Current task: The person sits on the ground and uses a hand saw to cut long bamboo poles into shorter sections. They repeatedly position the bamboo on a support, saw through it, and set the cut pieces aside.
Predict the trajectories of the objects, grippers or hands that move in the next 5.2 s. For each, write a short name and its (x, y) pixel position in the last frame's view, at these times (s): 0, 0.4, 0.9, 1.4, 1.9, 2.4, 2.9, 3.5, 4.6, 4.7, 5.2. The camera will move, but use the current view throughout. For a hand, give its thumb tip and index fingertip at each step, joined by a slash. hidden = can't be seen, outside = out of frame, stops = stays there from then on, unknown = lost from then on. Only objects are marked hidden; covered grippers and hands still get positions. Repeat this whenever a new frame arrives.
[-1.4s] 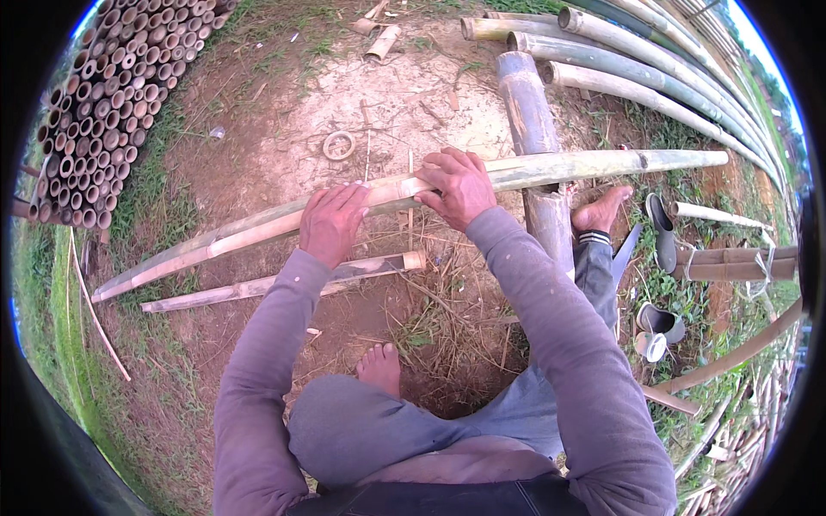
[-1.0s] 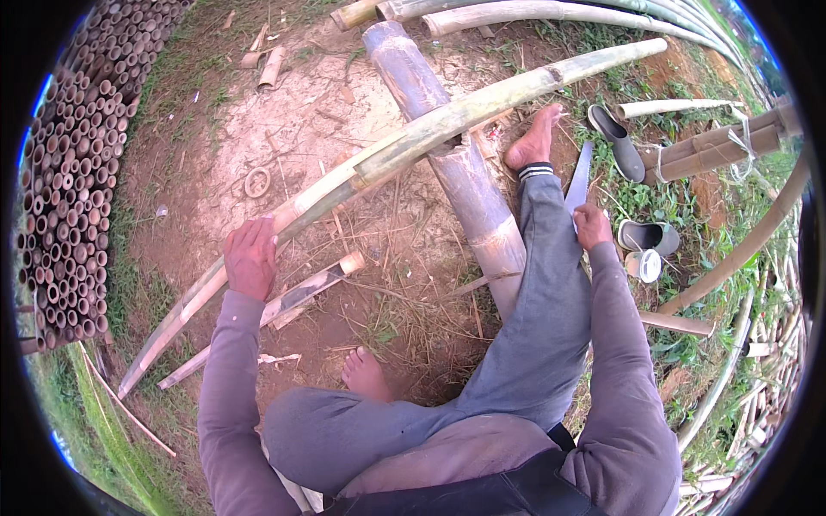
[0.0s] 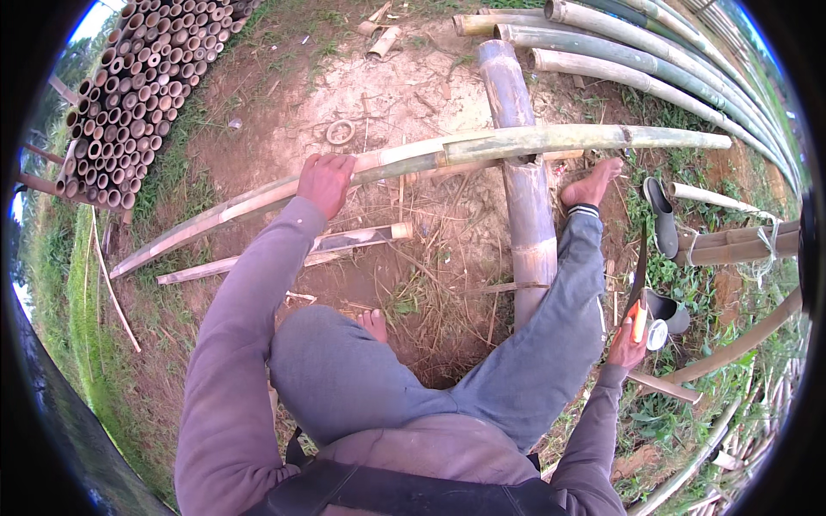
long green bamboo pole: (419, 156) (416, 157) (410, 157) (412, 157) (411, 157) (412, 156) (411, 156) (421, 152) (456, 155) (463, 147) (461, 149)
hand saw with orange handle: (639, 286) (519, 280) (492, 292) (489, 295) (483, 283) (477, 278) (474, 282) (509, 273) (548, 190) (537, 183) (534, 189)
thin flat bamboo strip: (271, 193) (264, 198) (266, 197) (271, 196) (277, 192) (281, 193) (280, 192) (279, 203) (342, 275) stops
left hand: (342, 177)/(350, 160) (347, 174)/(353, 156) (346, 176)/(353, 159) (344, 174)/(351, 156) (343, 173)/(350, 157) (343, 173)/(348, 157) (344, 171)/(350, 153) (345, 189)/(350, 168) (447, 165)/(436, 133) (481, 146)/(462, 126) (492, 142)/(468, 136)
right hand: (631, 317)/(635, 318) (527, 376)/(537, 372) (517, 388)/(514, 372) (512, 386)/(510, 367) (500, 356)/(515, 334) (488, 352)/(500, 325) (489, 354)/(498, 327) (511, 360)/(524, 340) (548, 285)/(581, 256) (540, 273)/(568, 248) (541, 277)/(562, 253)

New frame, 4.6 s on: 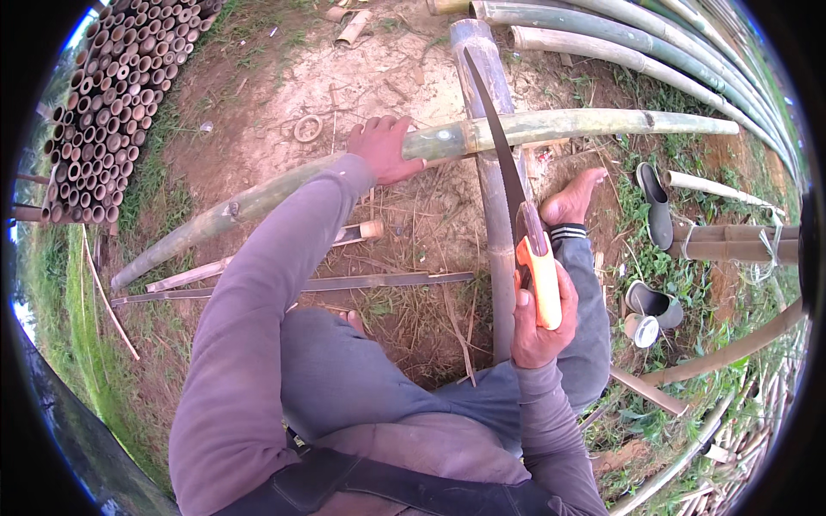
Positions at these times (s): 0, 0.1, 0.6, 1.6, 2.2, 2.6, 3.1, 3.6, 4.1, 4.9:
long green bamboo pole: (426, 143) (433, 135) (431, 136) (429, 139) (426, 140) (410, 145) stops
hand saw with orange handle: (515, 193) (504, 185) (502, 191) (493, 149) (487, 136) (482, 128) (494, 171) (505, 222) (514, 245) (475, 116)
left hand: (416, 155)/(404, 121) (451, 134)/(432, 111) (464, 128)/(440, 121) (469, 128)/(443, 121) (459, 132)/(438, 112) (370, 180)/(363, 146) (371, 175)/(365, 147) stops
right hand: (520, 293)/(557, 262) (513, 278)/(544, 250) (513, 282)/(539, 254) (515, 235)/(533, 212) (509, 212)/(527, 187) (508, 198)/(520, 175) (516, 250)/(533, 226) (526, 304)/(543, 270) (528, 334)/(544, 303) (505, 177)/(517, 156)

